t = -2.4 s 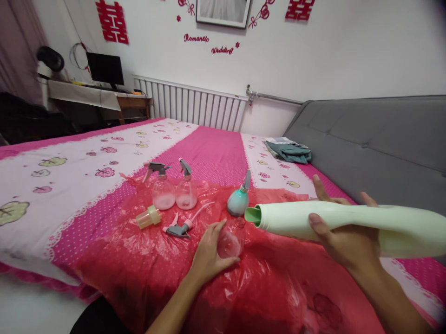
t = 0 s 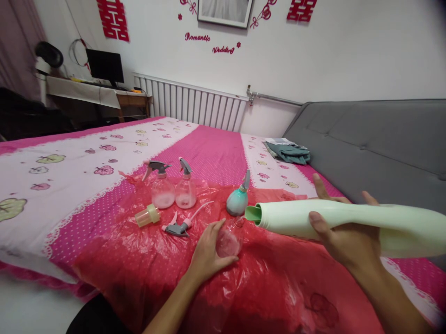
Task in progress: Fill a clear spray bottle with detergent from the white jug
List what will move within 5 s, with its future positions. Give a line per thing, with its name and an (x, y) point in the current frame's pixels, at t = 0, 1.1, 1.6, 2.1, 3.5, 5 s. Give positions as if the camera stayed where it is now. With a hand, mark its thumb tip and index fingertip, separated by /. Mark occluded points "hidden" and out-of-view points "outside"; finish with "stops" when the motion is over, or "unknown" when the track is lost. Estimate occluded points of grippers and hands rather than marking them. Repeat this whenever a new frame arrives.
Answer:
right hand: (309, 211)/(313, 179) (310, 210)/(316, 178) (310, 210)/(317, 178) (313, 209)/(320, 177) (312, 210)/(318, 177) (304, 211)/(304, 183)

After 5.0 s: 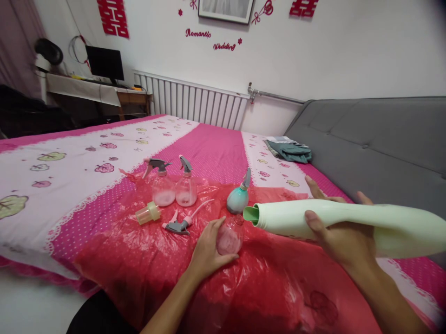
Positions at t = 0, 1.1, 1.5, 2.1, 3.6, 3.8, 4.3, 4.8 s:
right hand: (305, 210)/(306, 181) (301, 210)/(302, 180) (300, 210)/(302, 180) (299, 207)/(301, 178) (299, 210)/(296, 188) (299, 209)/(297, 199) stops

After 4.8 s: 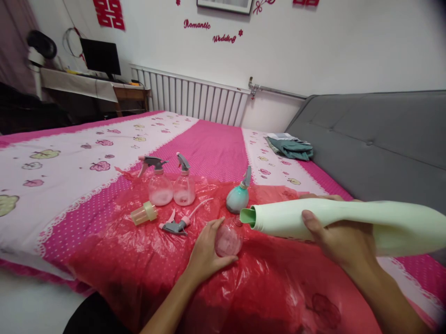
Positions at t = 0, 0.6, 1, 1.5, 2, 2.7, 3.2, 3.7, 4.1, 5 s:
clear spray bottle without spray head: (228, 240) (228, 241) (228, 240) (228, 240) (228, 240) (227, 240) (228, 240) (227, 240) (222, 232) (227, 229)
left hand: (235, 256)/(224, 220) (234, 256)/(223, 220) (234, 255)/(223, 219) (234, 255)/(223, 219) (234, 255)/(223, 219) (234, 255)/(223, 219) (234, 255)/(223, 220) (232, 254)/(221, 220) (225, 246)/(212, 214) (231, 243)/(222, 211)
right hand: (302, 209)/(300, 202) (305, 208)/(303, 199) (304, 208)/(302, 198) (304, 208)/(303, 199) (305, 208)/(303, 198) (305, 207)/(303, 199) (305, 207)/(303, 201) (313, 212)/(306, 208) (318, 214)/(311, 215) (321, 211)/(318, 221)

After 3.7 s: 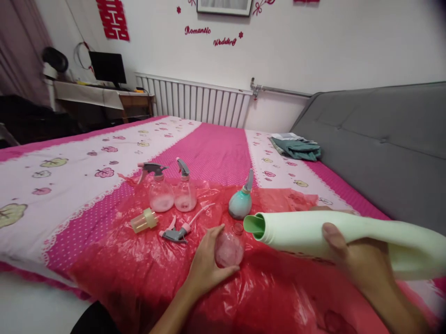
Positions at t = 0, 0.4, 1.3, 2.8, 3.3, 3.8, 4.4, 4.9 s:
white detergent jug with green spout: (355, 238) (354, 240) (352, 239) (339, 232) (338, 231) stops
clear spray bottle without spray head: (229, 249) (224, 240) stops
left hand: (234, 264)/(222, 228) (226, 255)/(213, 221) (233, 251)/(222, 217) stops
right hand: (320, 220)/(312, 214) (326, 222)/(318, 222) (329, 218)/(327, 228) (301, 214)/(304, 208) (301, 213)/(303, 206) (301, 212)/(300, 207) (301, 211)/(299, 204) (300, 211)/(300, 201)

